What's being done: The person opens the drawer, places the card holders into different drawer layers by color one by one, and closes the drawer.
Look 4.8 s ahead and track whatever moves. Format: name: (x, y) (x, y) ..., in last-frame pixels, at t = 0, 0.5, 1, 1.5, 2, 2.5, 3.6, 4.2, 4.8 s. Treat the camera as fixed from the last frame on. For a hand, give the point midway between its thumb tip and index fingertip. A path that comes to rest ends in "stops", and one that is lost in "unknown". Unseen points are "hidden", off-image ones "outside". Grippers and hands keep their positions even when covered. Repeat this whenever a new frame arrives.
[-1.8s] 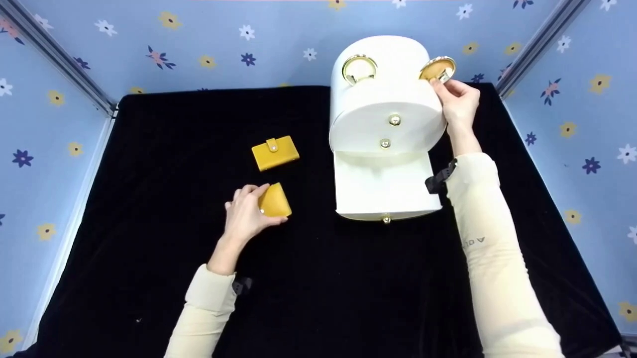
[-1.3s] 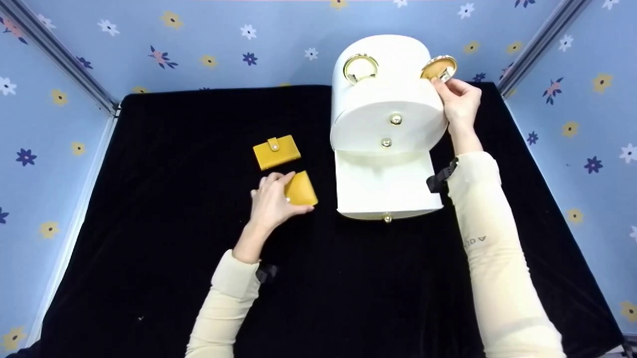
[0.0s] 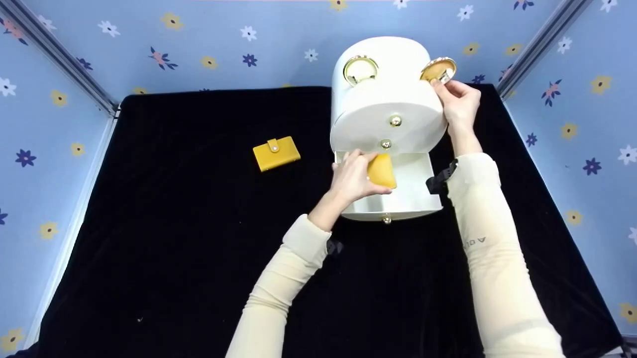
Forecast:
yellow card holder: (379, 172) (390, 176) (380, 191) stops
left hand: (378, 168) (391, 170) (380, 163) (350, 156) (319, 151) (299, 146) (276, 149) stops

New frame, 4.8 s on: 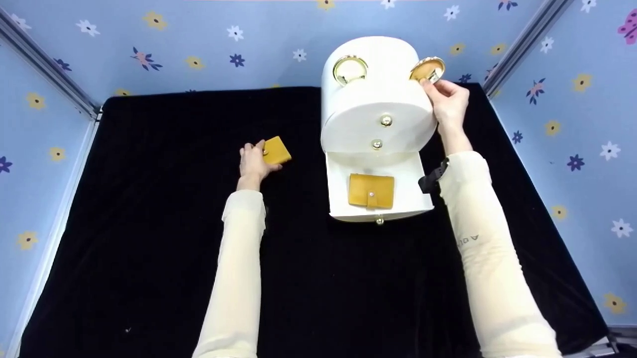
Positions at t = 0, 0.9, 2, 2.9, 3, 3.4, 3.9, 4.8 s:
yellow card holder: (272, 152) (284, 158) (314, 165) (360, 177) (366, 176) (375, 175) (368, 195) (368, 195)
left hand: (265, 149) (276, 154) (306, 163) (352, 173) (356, 173) (365, 169) (370, 172) (376, 209)

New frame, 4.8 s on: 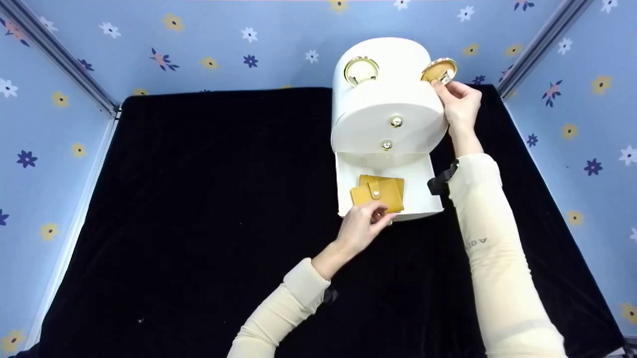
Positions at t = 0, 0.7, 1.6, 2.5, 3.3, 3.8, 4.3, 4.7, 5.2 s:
white drawer with gold knob: (388, 189) (388, 189) (388, 189) (386, 180) (384, 171) (383, 166) (382, 162) stops
left hand: (385, 209) (382, 225) (383, 224) (378, 211) (374, 188) (374, 178) (373, 170) (374, 165) (374, 164)

